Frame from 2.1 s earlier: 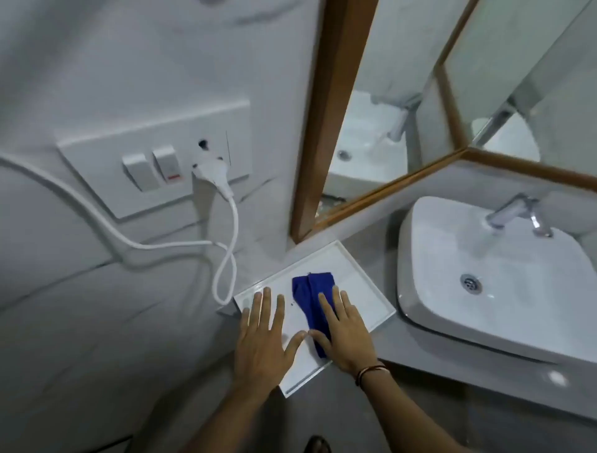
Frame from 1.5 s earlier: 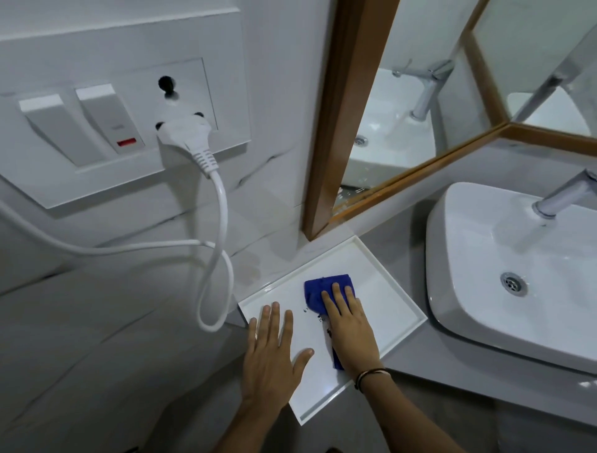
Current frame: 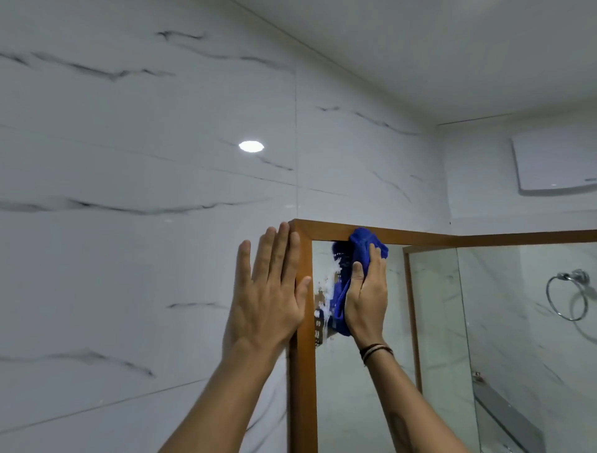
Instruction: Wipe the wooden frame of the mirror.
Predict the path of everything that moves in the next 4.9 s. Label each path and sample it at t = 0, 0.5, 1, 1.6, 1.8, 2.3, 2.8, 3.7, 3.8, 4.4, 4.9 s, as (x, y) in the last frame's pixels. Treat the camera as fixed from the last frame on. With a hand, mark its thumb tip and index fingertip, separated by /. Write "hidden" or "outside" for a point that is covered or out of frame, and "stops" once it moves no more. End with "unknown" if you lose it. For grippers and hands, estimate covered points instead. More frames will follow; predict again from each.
blue cloth: (357, 263) (328, 263) (333, 322) (326, 264) (331, 261) (327, 258) (334, 273) (334, 429) (332, 380) (332, 355) (335, 392)
left hand: (307, 275)/(289, 229) (303, 273)/(288, 230) (304, 277)/(289, 236) (304, 279)/(289, 238) (304, 280)/(289, 239) (299, 278)/(286, 240) (303, 286)/(287, 246) (303, 318)/(288, 280) (305, 331)/(289, 293) (300, 383)/(283, 346) (304, 389)/(287, 352)
right hand: (359, 264)/(373, 245) (322, 278)/(327, 248) (322, 330)/(329, 295) (316, 288)/(326, 256) (341, 274)/(343, 248) (316, 279)/(323, 248) (324, 287)/(334, 256) outside/(324, 420) (318, 393)/(325, 354) (321, 384)/(328, 347) (321, 428)/(325, 389)

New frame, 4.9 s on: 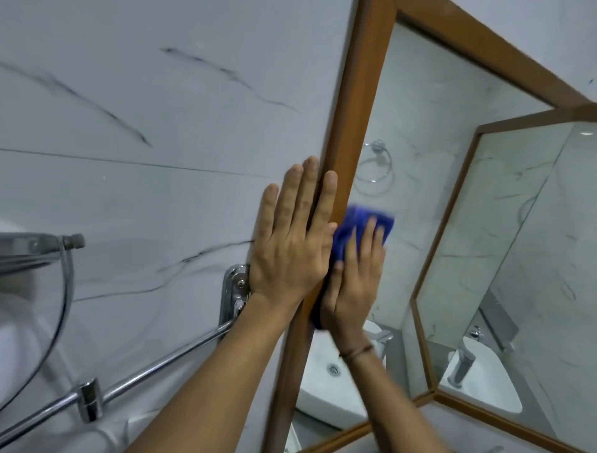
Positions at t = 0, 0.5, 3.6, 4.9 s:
blue cloth: (361, 233) (315, 375) (313, 426) (312, 418)
left hand: (329, 219)/(319, 173) (324, 215)/(313, 173) (304, 372)/(281, 338) (293, 371)/(281, 339)
right hand: (337, 259)/(353, 225) (298, 397)/(316, 367) (294, 436)/(323, 418) (283, 441)/(315, 418)

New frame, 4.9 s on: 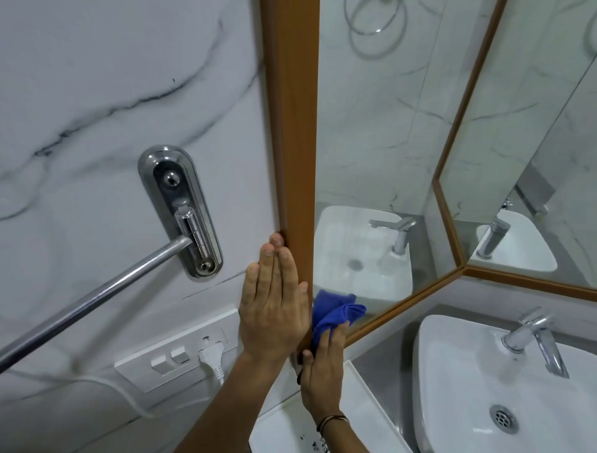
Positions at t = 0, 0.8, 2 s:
blue cloth: (336, 318) (353, 323) (333, 369)
left hand: (300, 282)/(274, 249) (300, 281)/(273, 250) (313, 432)/(298, 382)
right hand: (310, 342)/(339, 317) (360, 319)/(378, 314) (343, 433)/(343, 381)

